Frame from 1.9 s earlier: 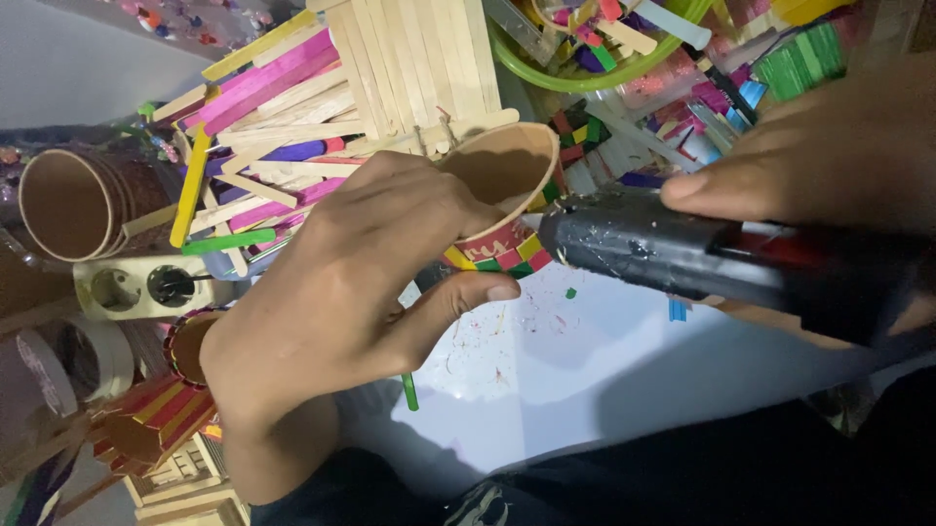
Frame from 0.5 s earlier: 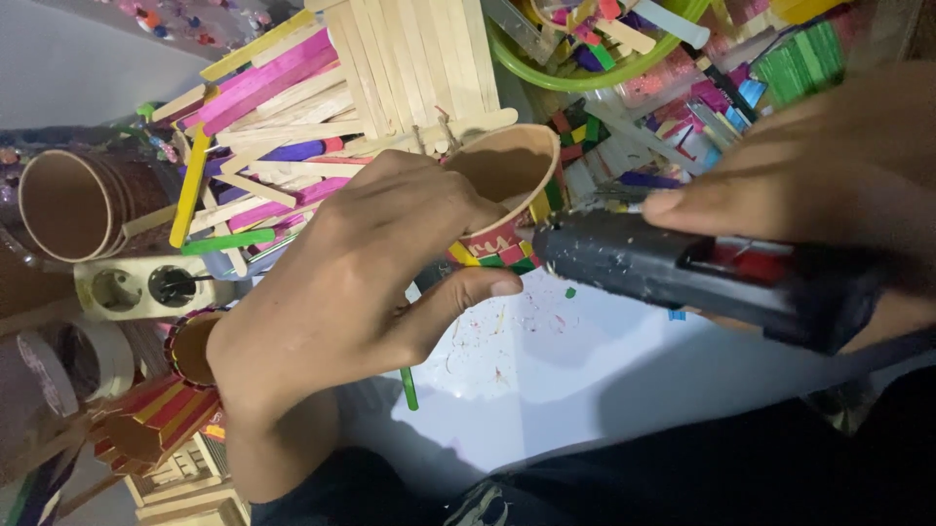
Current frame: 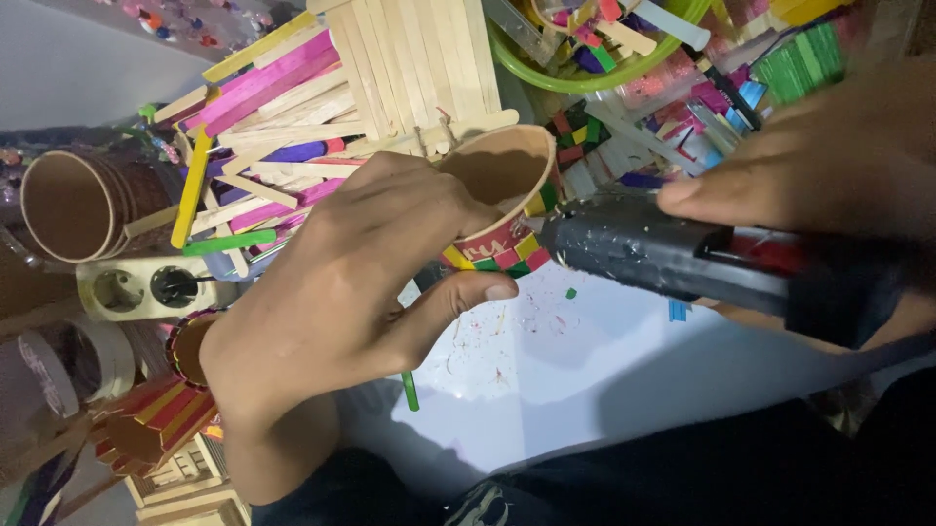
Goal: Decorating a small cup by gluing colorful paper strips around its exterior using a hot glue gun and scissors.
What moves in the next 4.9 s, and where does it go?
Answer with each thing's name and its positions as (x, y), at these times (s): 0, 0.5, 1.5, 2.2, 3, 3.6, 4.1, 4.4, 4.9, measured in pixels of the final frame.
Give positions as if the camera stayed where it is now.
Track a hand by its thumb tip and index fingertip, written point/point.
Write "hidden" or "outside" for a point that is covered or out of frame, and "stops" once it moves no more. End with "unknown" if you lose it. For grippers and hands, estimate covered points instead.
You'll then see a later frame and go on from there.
right hand: (724, 304)/(662, 180) (742, 315)/(656, 181) (745, 328)/(641, 184) (761, 328)/(642, 196) (792, 343)/(659, 205) (790, 346)/(658, 204) (786, 333)/(654, 197) (778, 312)/(661, 201) (821, 358)/(661, 207)

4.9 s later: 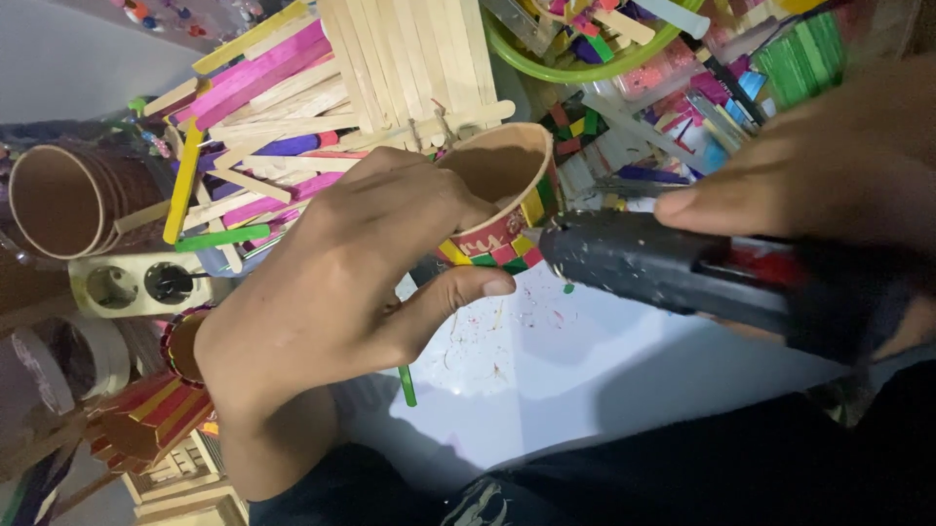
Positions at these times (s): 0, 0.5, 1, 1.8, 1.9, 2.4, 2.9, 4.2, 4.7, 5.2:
paper cup with checkered decoration: (499, 199) (458, 149) (449, 157) (475, 170) (478, 167) (561, 192) (570, 210) (587, 213) stops
black hot glue gun: (711, 275) (703, 292) (552, 339) (572, 337) stops
small red strip piece: hidden hidden hidden hidden hidden (604, 245) (592, 240) (590, 236) (585, 229) (594, 239)
left hand: (506, 285)/(469, 254) (475, 247)/(453, 189) (468, 239)/(420, 220) (492, 283)/(460, 211) (495, 276)/(457, 212) (560, 276)/(549, 228) (579, 302)/(573, 243) (597, 272)/(557, 264) (592, 268)/(562, 255) (605, 274)/(581, 249)
right hand: (820, 355)/(660, 203) (750, 309)/(694, 302) (593, 368)/(568, 342) (602, 184)/(609, 163) (619, 214)/(619, 192) (620, 278)/(605, 227) (616, 278)/(588, 211) (592, 261)/(608, 223) (607, 249)/(604, 209) (590, 243)/(599, 230)

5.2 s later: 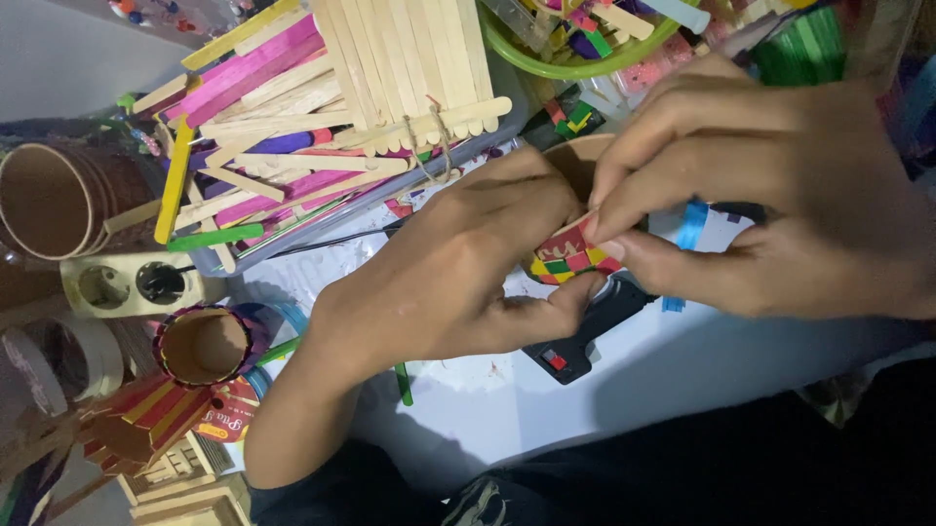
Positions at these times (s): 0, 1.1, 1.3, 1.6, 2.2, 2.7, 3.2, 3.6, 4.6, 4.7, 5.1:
paper cup with checkered decoration: (581, 210) (592, 227) (589, 226) (588, 217) (591, 200) (586, 194) (583, 192) (583, 178) (598, 197) (598, 198) (593, 189)
small red strip piece: (591, 237) (603, 261) (600, 257) (595, 256) (599, 244) (594, 242) (592, 238) stops
left hand: (602, 272)/(578, 248) (591, 284)/(555, 275) (589, 285)/(539, 273) (590, 276)/(567, 260) (593, 262)/(587, 238) (600, 250)/(574, 249) (606, 236)/(580, 236) (602, 234)/(569, 238) (596, 235)/(589, 233) (596, 234)/(583, 238) (605, 245)/(580, 253)
right hand: (587, 241)/(596, 228) (603, 281)/(580, 236) (620, 271)/(585, 226) (592, 259)/(594, 230) (605, 253)/(586, 204) (602, 245)/(596, 218) (600, 233)/(599, 213) (601, 243)/(600, 209) (635, 244)/(608, 207) (622, 241)/(603, 209) (626, 258)/(600, 219)

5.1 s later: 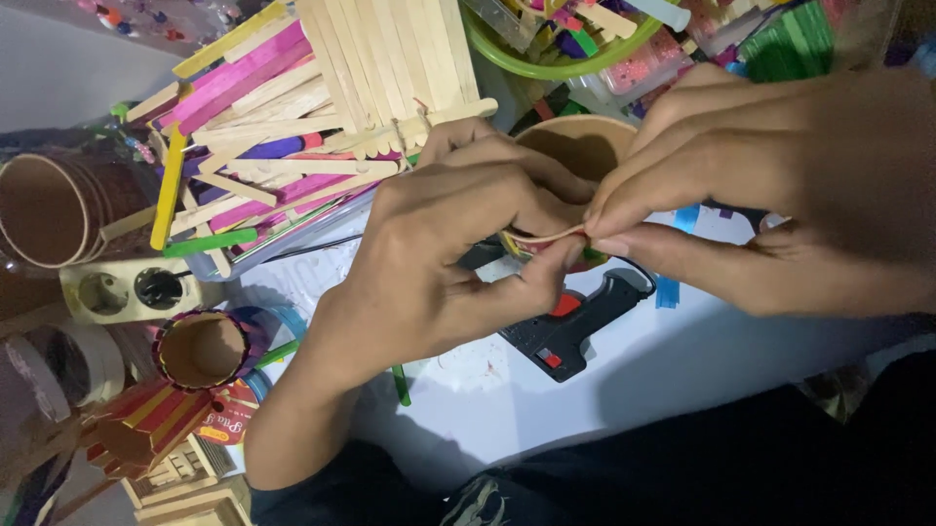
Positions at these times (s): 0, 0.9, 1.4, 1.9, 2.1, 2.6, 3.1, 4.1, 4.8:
paper cup with checkered decoration: (575, 187) (575, 185) (581, 183) (587, 189) (579, 188) (573, 193) (560, 199) (534, 176) (531, 109)
small red strip piece: (578, 232) (571, 233) (579, 235) (588, 236) (582, 233) (574, 241) (566, 248) (549, 182) hidden
left hand: (586, 243)/(562, 251) (575, 237)/(558, 242) (579, 242)/(575, 233) (582, 244)/(583, 244) (574, 236)/(580, 246) (565, 244)/(572, 250) (561, 264)/(567, 257) (544, 239)/(530, 163) (571, 185)/(570, 154)
right hand: (611, 255)/(583, 217) (617, 239)/(589, 221) (596, 243)/(595, 213) (607, 238)/(595, 215) (594, 238)/(586, 216) (578, 251)/(581, 230) (588, 260)/(576, 230) (582, 212)/(586, 165) (570, 161)/(598, 131)

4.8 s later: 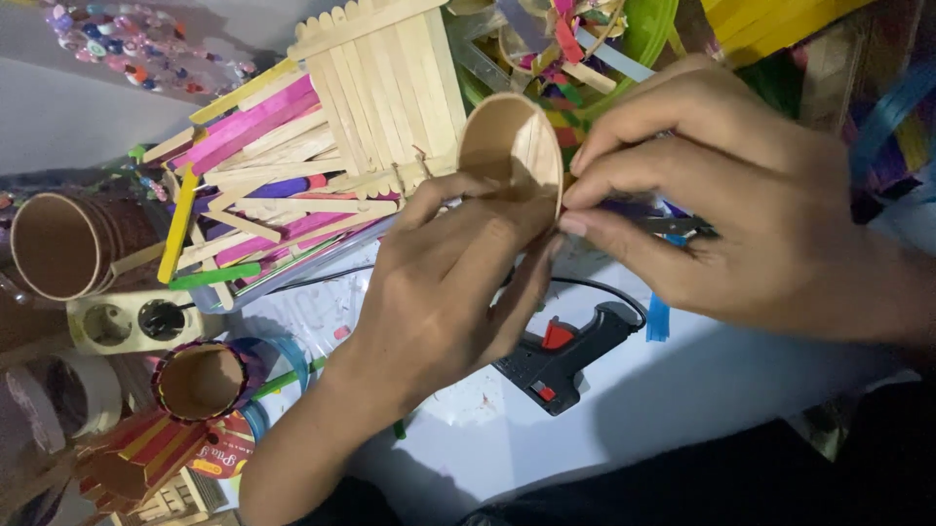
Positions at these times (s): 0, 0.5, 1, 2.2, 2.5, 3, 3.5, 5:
paper cup with checkered decoration: (513, 168) (522, 176) (519, 179) (553, 259) (549, 271) (468, 249) (492, 274) (487, 223)
left hand: (550, 235)/(548, 209) (551, 246)/(548, 240) (536, 240)/(532, 245) (526, 304)/(537, 292) (536, 302)/(529, 292) (493, 295)/(476, 261) (499, 314)/(533, 244) (505, 278)/(514, 236)
right hand: (549, 213)/(574, 188) (562, 225)/(574, 211) (550, 240)/(546, 210) (576, 279)/(525, 237) (556, 270)/(517, 231) (592, 177)/(547, 151) (585, 158)/(551, 160) (582, 285)/(578, 235)

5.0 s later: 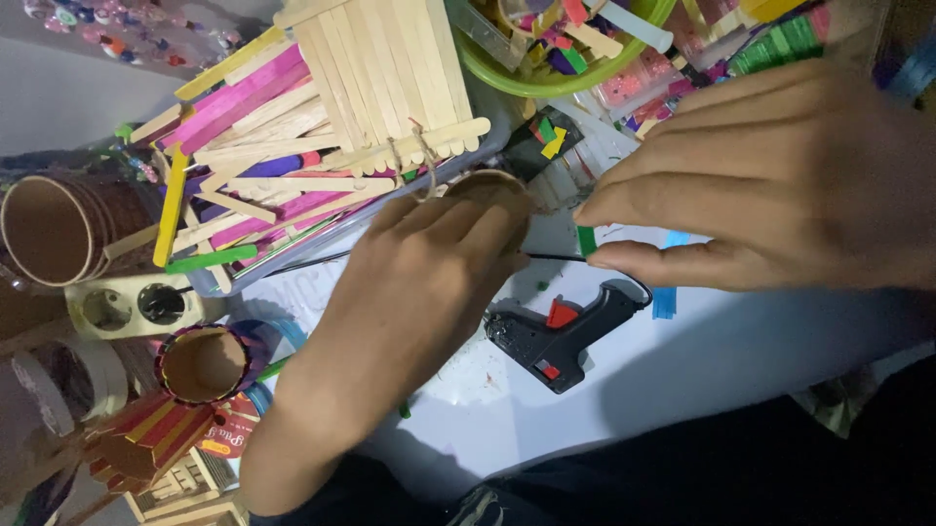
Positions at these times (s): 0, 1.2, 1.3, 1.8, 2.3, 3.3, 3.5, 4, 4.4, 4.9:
paper cup with checkered decoration: (490, 197) (431, 253) (431, 253) (431, 253) (431, 253) (431, 253) (431, 253) hidden hidden hidden
small green strip piece: (586, 240) (492, 218) (491, 214) (455, 218) (476, 198) (486, 181) (490, 183) (491, 188) (496, 183) (501, 185)
black-handled scissors: hidden (699, 206) (723, 213) (611, 214) (579, 215) (562, 215) (567, 210) (569, 221) stops
left hand: (510, 256)/(519, 210) (503, 238)/(469, 244) (500, 237)/(466, 241) (438, 245)/(444, 197) (462, 234)/(452, 182) (480, 215)/(467, 177) (474, 217)/(464, 160) (484, 217)/(502, 207) (486, 206)/(503, 217) (483, 214)/(506, 218)
right hand: (591, 261)/(587, 208) (771, 227)/(728, 175) (787, 257)/(750, 184) (653, 347)/(613, 181) (622, 339)/(574, 173) (609, 335)/(554, 168) (609, 331)/(554, 180) (616, 336)/(568, 165) (615, 337)/(548, 176) (606, 338)/(551, 173)

